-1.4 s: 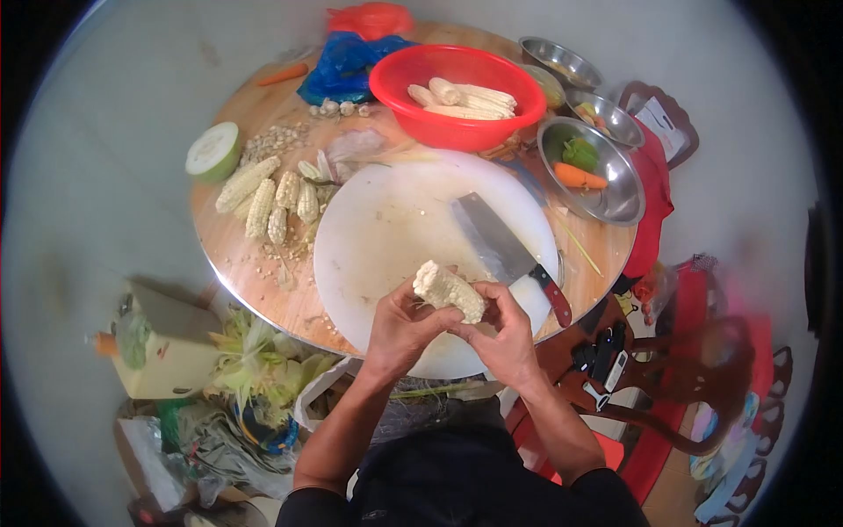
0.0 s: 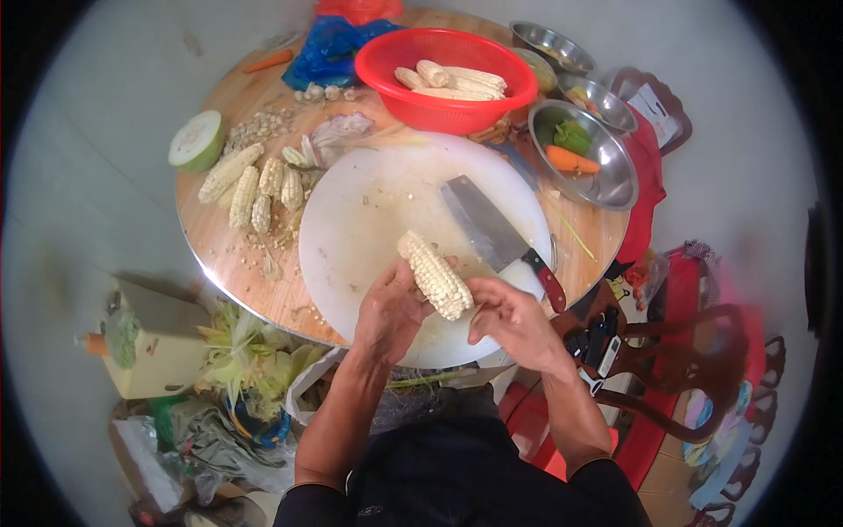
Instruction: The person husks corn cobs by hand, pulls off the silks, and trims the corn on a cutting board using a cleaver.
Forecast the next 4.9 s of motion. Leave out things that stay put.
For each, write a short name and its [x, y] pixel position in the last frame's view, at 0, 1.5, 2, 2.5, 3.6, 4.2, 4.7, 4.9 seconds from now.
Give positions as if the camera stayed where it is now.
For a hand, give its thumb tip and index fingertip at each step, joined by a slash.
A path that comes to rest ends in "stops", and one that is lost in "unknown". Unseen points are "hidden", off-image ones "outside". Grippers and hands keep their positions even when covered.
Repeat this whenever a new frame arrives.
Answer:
husked white corn cob: [436, 275] [249, 181] stops
left hand: [405, 261]/[432, 247] [204, 161]/[211, 173] [301, 366]/[308, 369] [343, 384]/[350, 378] [346, 384]/[338, 377] [349, 375]/[340, 367] [343, 378]/[332, 367] [336, 389]/[323, 376]
right hand: [470, 310]/[466, 294] [443, 319]/[440, 321] [456, 319]/[454, 321] [465, 306]/[463, 304] [469, 315]/[464, 314] [462, 315]/[463, 315] stops

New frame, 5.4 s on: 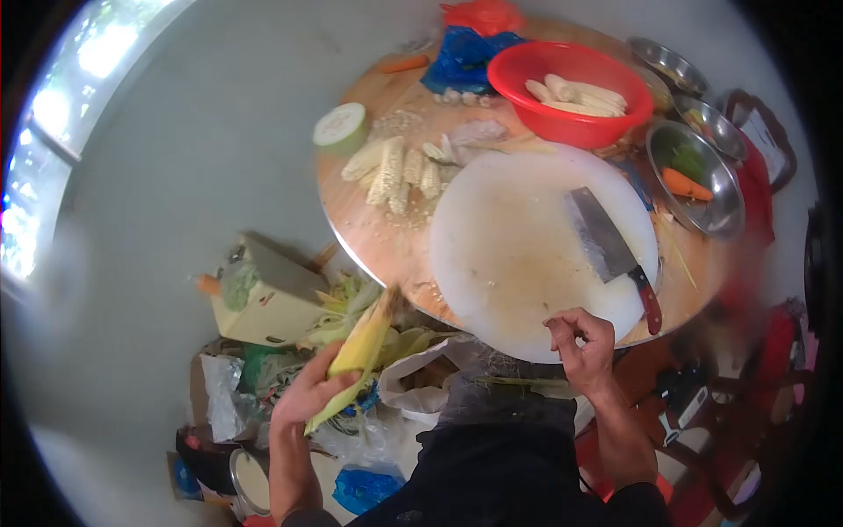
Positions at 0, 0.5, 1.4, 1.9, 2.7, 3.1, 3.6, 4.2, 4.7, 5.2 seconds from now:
corn ear with green husk: [358, 350] [584, 212] [566, 190] [571, 191] [547, 205] [544, 212] [511, 207] [469, 193] [495, 187] [541, 185]
left hand: [359, 375]/[357, 347] [585, 275]/[559, 201] [586, 247]/[558, 187] [588, 242]/[556, 178] [527, 202]/[533, 200] [529, 184]/[542, 187] [511, 170]/[511, 183] [446, 150]/[459, 158] [487, 161]/[490, 155] [567, 195]/[545, 122]
right hand: [549, 325]/[549, 323] [615, 180]/[606, 171] [591, 162]/[587, 162] [585, 178]/[601, 176] [579, 219]/[576, 206] [580, 224]/[575, 219] [559, 227]/[549, 233] [575, 264]/[565, 271] [521, 187]/[522, 173] [570, 199]/[575, 196]

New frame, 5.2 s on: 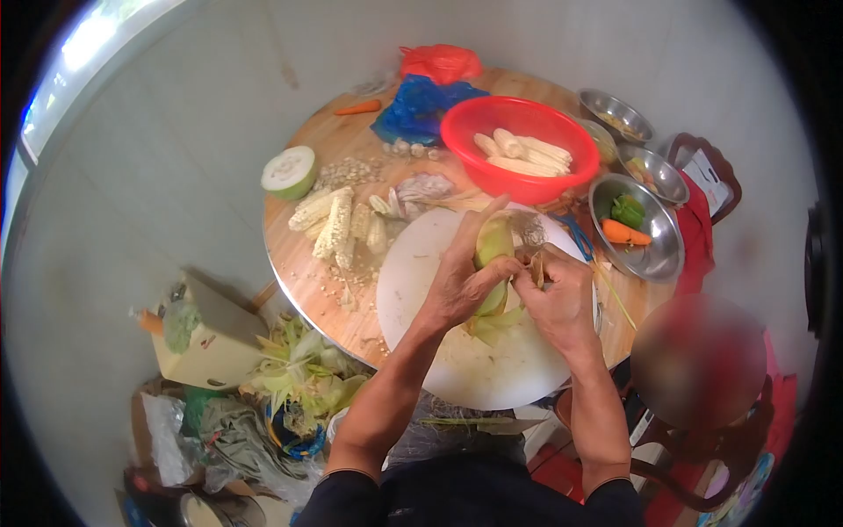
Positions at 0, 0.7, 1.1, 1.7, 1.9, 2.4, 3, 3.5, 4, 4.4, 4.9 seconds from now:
corn ear with green husk: [494, 257] [461, 268] [464, 276] [457, 273] [446, 267] [482, 256] [510, 266] [477, 259] [457, 250] [508, 265] [514, 265]
left hand: [518, 267]/[502, 197] [450, 242]/[451, 224] [455, 254]/[452, 233] [436, 249]/[452, 247] [416, 236]/[435, 235] [508, 287]/[490, 238] [539, 300]/[521, 250] [469, 251]/[481, 234] [447, 243]/[459, 221] [521, 284]/[504, 232] [514, 278]/[512, 234]
right hand: [520, 270]/[525, 266] [487, 262]/[488, 256] [481, 273]/[489, 264] [535, 287]/[528, 303] [527, 324]/[520, 338] [516, 270]/[520, 243] [542, 262]/[545, 254] [551, 260]/[540, 261] [509, 307]/[503, 299] [530, 224]/[537, 207] [565, 200]/[550, 212]

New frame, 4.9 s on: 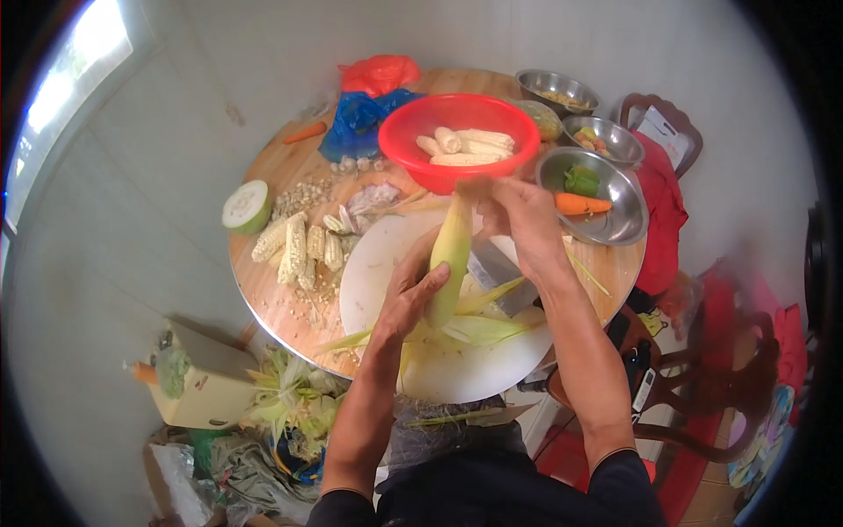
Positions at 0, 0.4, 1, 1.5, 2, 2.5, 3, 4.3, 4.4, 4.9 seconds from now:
corn ear with green husk: [450, 256] [444, 250] [457, 262] [435, 246] [420, 249] [392, 264] [382, 251] [433, 263] stops
left hand: [450, 269]/[446, 227] [449, 263]/[443, 224] [470, 274]/[456, 229] [435, 263]/[430, 222] [417, 236]/[431, 226] [371, 234]/[391, 231] [359, 232]/[380, 220] [420, 263]/[428, 226] [417, 260]/[429, 226] [443, 255]/[428, 229]
right hand: [489, 182]/[478, 197] [472, 223]/[474, 210] [482, 217]/[492, 213] [470, 270]/[470, 269] [461, 252]/[458, 251] [473, 354]/[474, 350] [460, 361]/[462, 353] [463, 221]/[455, 231] [465, 220]/[456, 230] [447, 215]/[443, 214]

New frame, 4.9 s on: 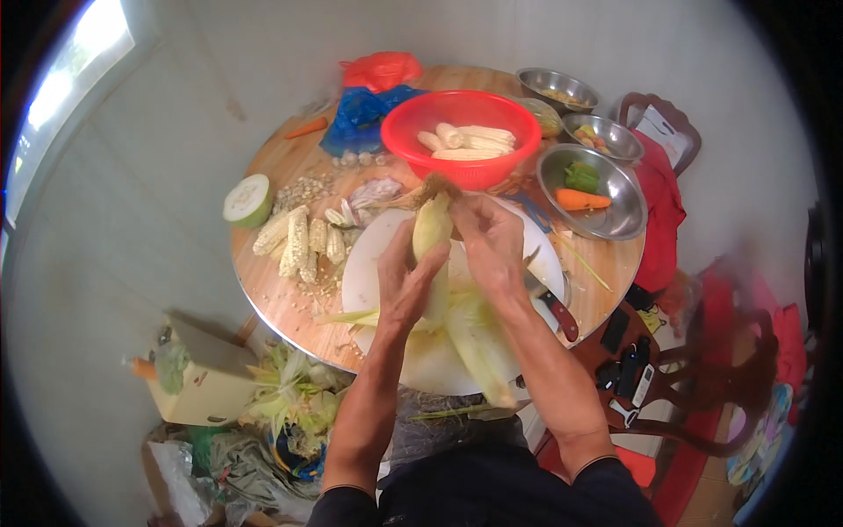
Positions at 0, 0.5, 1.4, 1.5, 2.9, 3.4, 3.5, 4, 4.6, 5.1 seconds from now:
corn ear with green husk: [433, 250] [403, 242] [401, 262] [401, 263] [428, 248] [439, 245] [440, 244] [418, 250] [400, 251] [385, 248]
left hand: [449, 245]/[433, 219] [395, 242]/[388, 219] [383, 211]/[388, 221] [380, 213]/[388, 222] [416, 219]/[418, 197] [459, 243]/[446, 213] [461, 244]/[448, 214] [434, 241]/[416, 208] [400, 231]/[398, 219] [379, 210]/[381, 212]
right hand: [453, 205]/[449, 205] [478, 207]/[464, 208] [480, 325]/[471, 333] [470, 330]/[462, 338] [455, 226]/[448, 229] [454, 215]/[454, 217] [465, 216]/[462, 218] [477, 208]/[454, 209] [488, 227]/[467, 230] [465, 315]/[458, 334]

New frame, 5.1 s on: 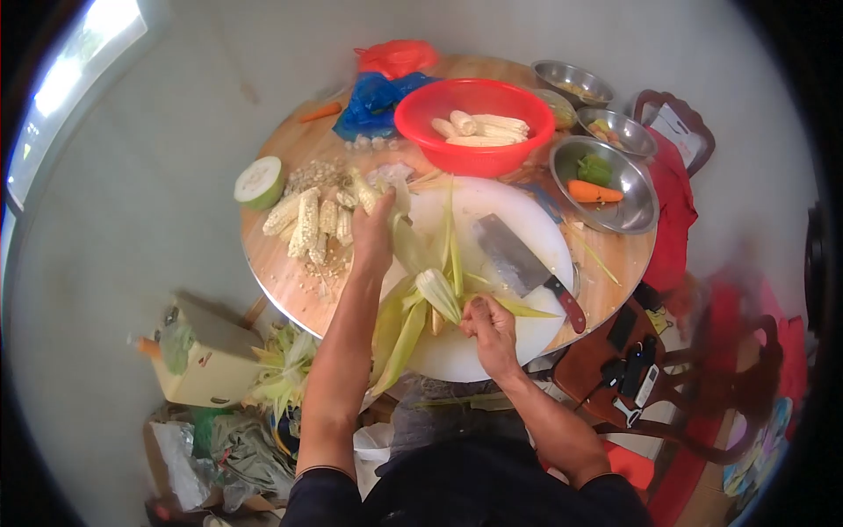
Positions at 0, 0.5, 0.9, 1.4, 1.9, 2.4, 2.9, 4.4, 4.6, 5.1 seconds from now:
corn ear with green husk: [395, 229] [428, 223] [411, 223] [409, 228] [397, 217] [398, 220] [388, 225] [461, 226] stops
left hand: [391, 191]/[393, 194] [425, 201]/[432, 184] [396, 201]/[415, 187] [413, 215]/[421, 210] [387, 187]/[395, 194] [401, 191]/[404, 197] [383, 207]/[383, 191] [483, 267]/[466, 194] stops
right hand: [473, 299]/[465, 318] [467, 206]/[462, 204] [480, 222]/[460, 217] [493, 245]/[477, 239] [508, 252]/[490, 263] [473, 289]/[467, 295] [469, 270]/[467, 264] [474, 200]/[480, 190] [484, 197]/[483, 195] [494, 195]/[494, 193]

